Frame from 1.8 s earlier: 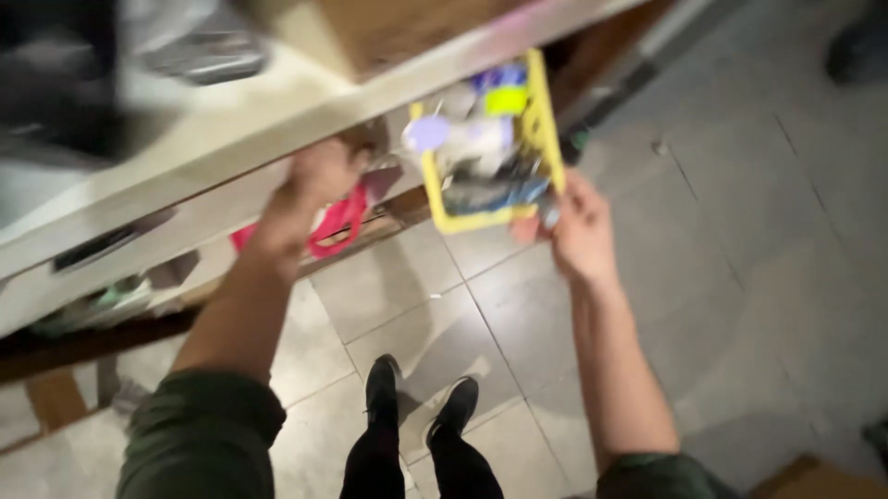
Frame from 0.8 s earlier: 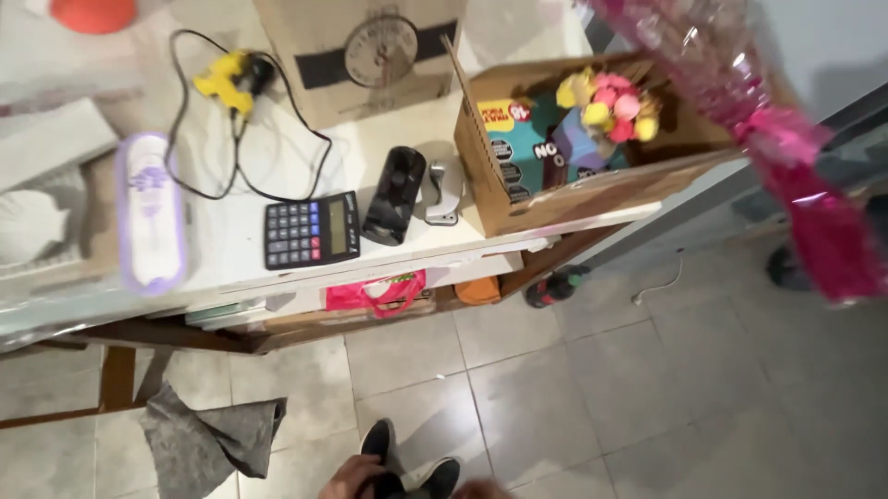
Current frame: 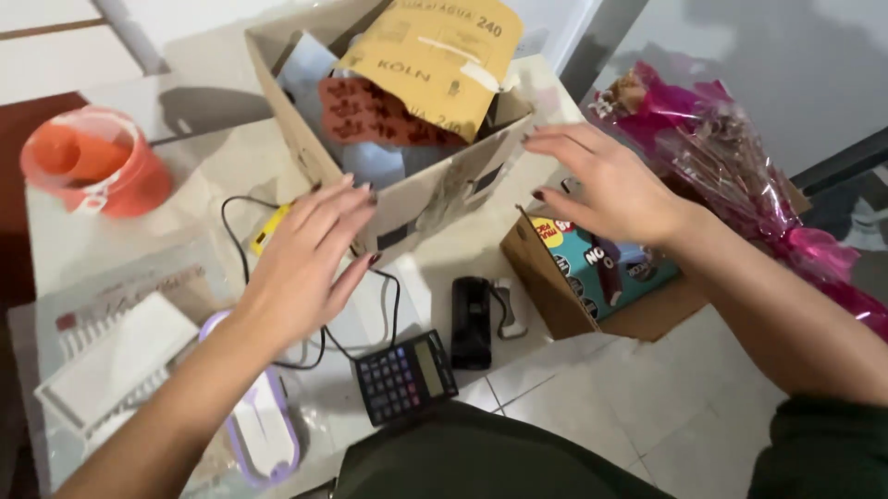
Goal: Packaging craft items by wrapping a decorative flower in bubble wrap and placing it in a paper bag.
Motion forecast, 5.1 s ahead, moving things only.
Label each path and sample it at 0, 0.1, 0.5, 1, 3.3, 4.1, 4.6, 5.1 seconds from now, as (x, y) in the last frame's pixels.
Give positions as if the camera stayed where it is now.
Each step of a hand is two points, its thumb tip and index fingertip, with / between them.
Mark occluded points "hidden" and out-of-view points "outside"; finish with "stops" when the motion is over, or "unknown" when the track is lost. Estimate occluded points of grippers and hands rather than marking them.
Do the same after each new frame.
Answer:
cardboard box with sandpaper and molds: (391, 122) (391, 122) (404, 147) (437, 178) (428, 244) hidden hidden hidden
cardboard box with teal package and flowers: (610, 266) (610, 266) (610, 266) (610, 266) (614, 255) (545, 283) hidden hidden
flat printed cardboard box: (500, 394) (500, 394) (500, 394) (500, 394) (500, 394) (500, 394) (334, 436) (350, 430)
left hand: (368, 261)/(375, 215) (376, 227)/(372, 178) (376, 203)/(364, 195) (409, 220)/(398, 207) (579, 364)/(557, 333) outside outside outside
right hand: (546, 196)/(530, 147) (521, 171)/(506, 126) (502, 150)/(508, 129) (542, 158)/(549, 137) (752, 126)/(746, 129) (448, 444)/(446, 429) (394, 384)/(392, 377) (410, 415)/(403, 396)

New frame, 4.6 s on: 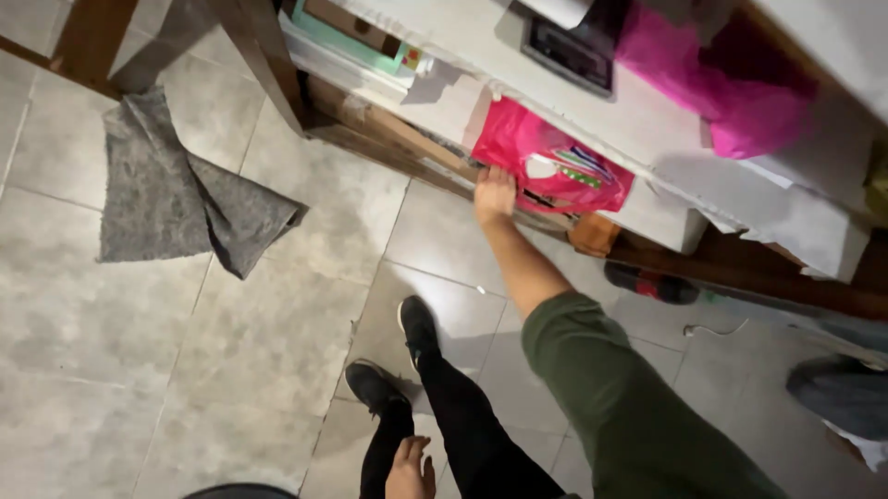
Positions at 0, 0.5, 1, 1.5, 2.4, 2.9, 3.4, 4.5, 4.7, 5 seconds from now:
flat printed cardboard box: (409, 155) (435, 166) (428, 166) (428, 166) (428, 166) (428, 166) (428, 166) (428, 166) hidden hidden
large bubble wrap sheet: hidden hidden (474, 205) (480, 245) (424, 299) (356, 397) outside outside hidden hidden
small bubble wrap piece: hidden hidden hidden hidden (491, 231) (488, 235) (580, 325) hidden hidden hidden
left hand: (423, 451)/(425, 433) (429, 458)/(429, 433) (428, 464)/(432, 433) (431, 378)/(430, 362) (401, 365)/(400, 375) unknown
right hand: (484, 176)/(488, 167) (474, 223)/(488, 197) (483, 209)/(485, 205) (516, 308)/(514, 304) (504, 218)/(470, 220) (496, 209)/(470, 213) (594, 305)/(592, 283) outside unknown

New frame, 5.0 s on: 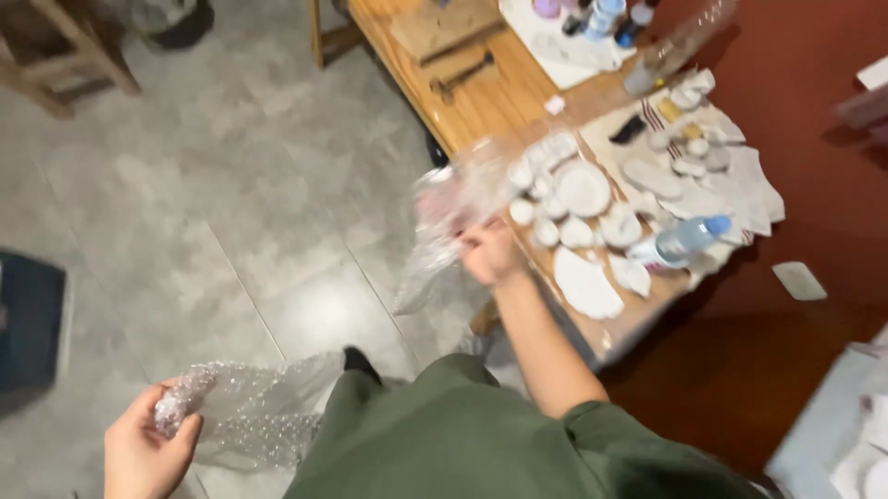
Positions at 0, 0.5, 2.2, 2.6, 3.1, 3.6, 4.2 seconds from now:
large bubble wrap sheet: (257, 409) (187, 161) outside outside outside outside outside
small bubble wrap piece: (451, 215) (483, 68) (438, 6) stops
left hand: (197, 416)/(188, 385) (152, 128)/(157, 101) outside outside outside outside outside
right hand: (464, 233)/(459, 191) (560, 41)/(560, 22) unknown

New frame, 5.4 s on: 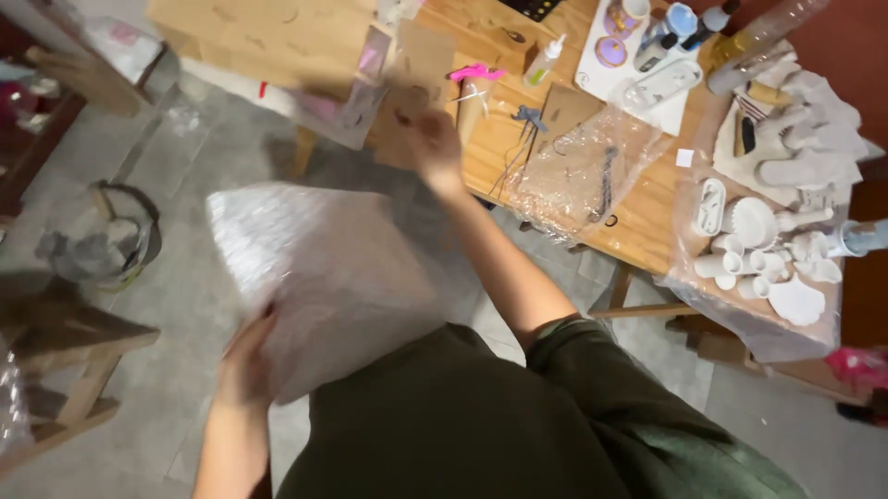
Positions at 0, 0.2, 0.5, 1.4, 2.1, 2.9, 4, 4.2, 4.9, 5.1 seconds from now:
large bubble wrap sheet: (330, 284) (306, 287) (307, 285) (264, 156) (185, 219) (147, 238) (123, 196) (85, 179) (101, 180) (97, 172)
pink flower in kraft paper cone: (473, 94) (473, 94) (476, 86) (452, 19) (221, 137) (188, 112) (66, 156) (59, 158) (14, 171) (22, 192)
left hand: (269, 319)/(285, 293) (259, 326)/(272, 307) (261, 360)/(274, 325) (252, 219)/(249, 196) (190, 223)/(222, 164) (227, 188)/(189, 143) (107, 189)/(98, 133) (76, 204)/(82, 134) (167, 197)/(101, 153) (177, 187)/(112, 160)
right hand: (408, 135)/(418, 122) (456, 140)/(481, 138) (452, 115)/(481, 117) (422, 117)/(444, 88) (281, 221)/(282, 169) (258, 213)/(269, 139) (260, 269)/(262, 231) (280, 229)/(275, 220) (325, 258)/(362, 249) (311, 271)/(322, 240)

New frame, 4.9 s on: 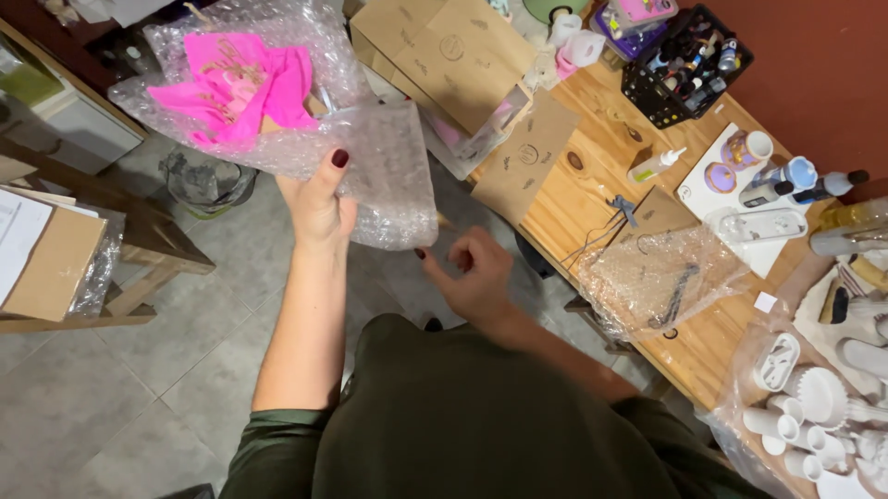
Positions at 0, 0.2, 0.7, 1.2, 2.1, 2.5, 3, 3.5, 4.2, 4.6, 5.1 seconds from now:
large bubble wrap sheet: (298, 132) (300, 125) (307, 134) (319, 149) (322, 166) (317, 165) (314, 166) (314, 168) (309, 163) (314, 164) (307, 169)
pink flower in kraft paper cone: (264, 104) (260, 121) (243, 105) (221, 128) (265, 165) (287, 167) (286, 158) (290, 160) (286, 164) (291, 160) (292, 160)
left hand: (339, 162)/(304, 112) (350, 158)/(310, 120) (275, 165)/(277, 123) (236, 190)/(254, 142) (238, 208)/(253, 149) (253, 203)/(266, 143) (240, 239)/(252, 183) (243, 242)/(254, 184) (250, 250)/(259, 189) (258, 260)/(268, 196) (271, 282)/(280, 215)
right hand: (420, 259)/(455, 264) (403, 266)/(422, 244) (451, 236)/(451, 226) (474, 249)/(474, 234) (555, 188)/(572, 152) (356, 246)/(352, 184) (344, 245)/(330, 191) (344, 247)/(334, 194) (379, 255)/(393, 212) (343, 339)/(346, 257) (357, 317)/(345, 237)

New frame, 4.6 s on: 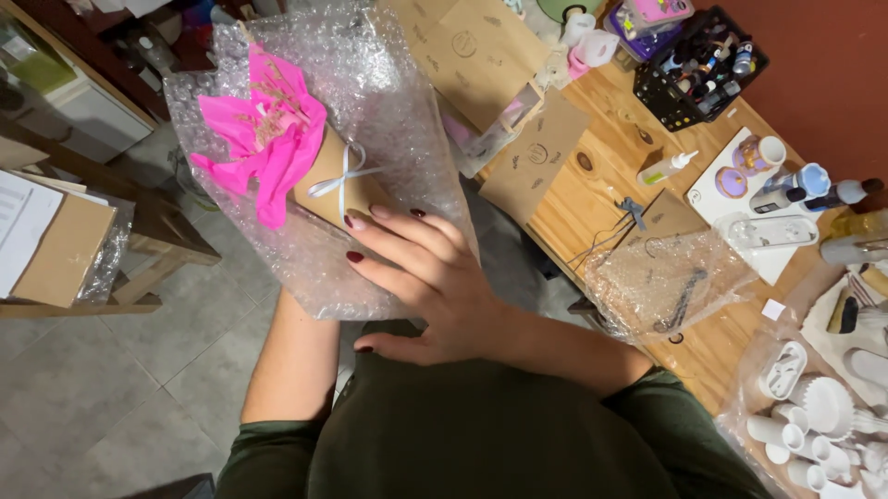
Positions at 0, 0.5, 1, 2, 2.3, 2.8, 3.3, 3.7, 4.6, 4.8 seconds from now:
large bubble wrap sheet: (326, 159) (320, 164) (314, 155) (321, 154) (324, 157) (317, 152) (322, 153) (399, 167) (632, 234) (594, 221)
pink flower in kraft paper cone: (305, 155) (306, 155) (309, 159) (301, 171) (304, 175) (310, 171) (311, 167) (432, 182) (821, 285) (786, 273)
left hand: (269, 254)/(280, 190) (281, 276)/(291, 209) (285, 283)/(292, 214) (303, 286)/(311, 214) (325, 230)/(332, 151) (327, 234)/(334, 152) (341, 234)/(352, 157) (428, 227)/(450, 176) (611, 201)/(635, 194) (577, 164)/(594, 153)
right hand: (355, 337)/(360, 256) (368, 316)/(359, 235) (376, 303)/(361, 243) (402, 253)/(401, 208) (393, 262)/(396, 209) (403, 257)/(397, 202) (449, 255)/(448, 233) (445, 257)/(477, 215) (735, 306)/(800, 311) (712, 294)/(744, 300)

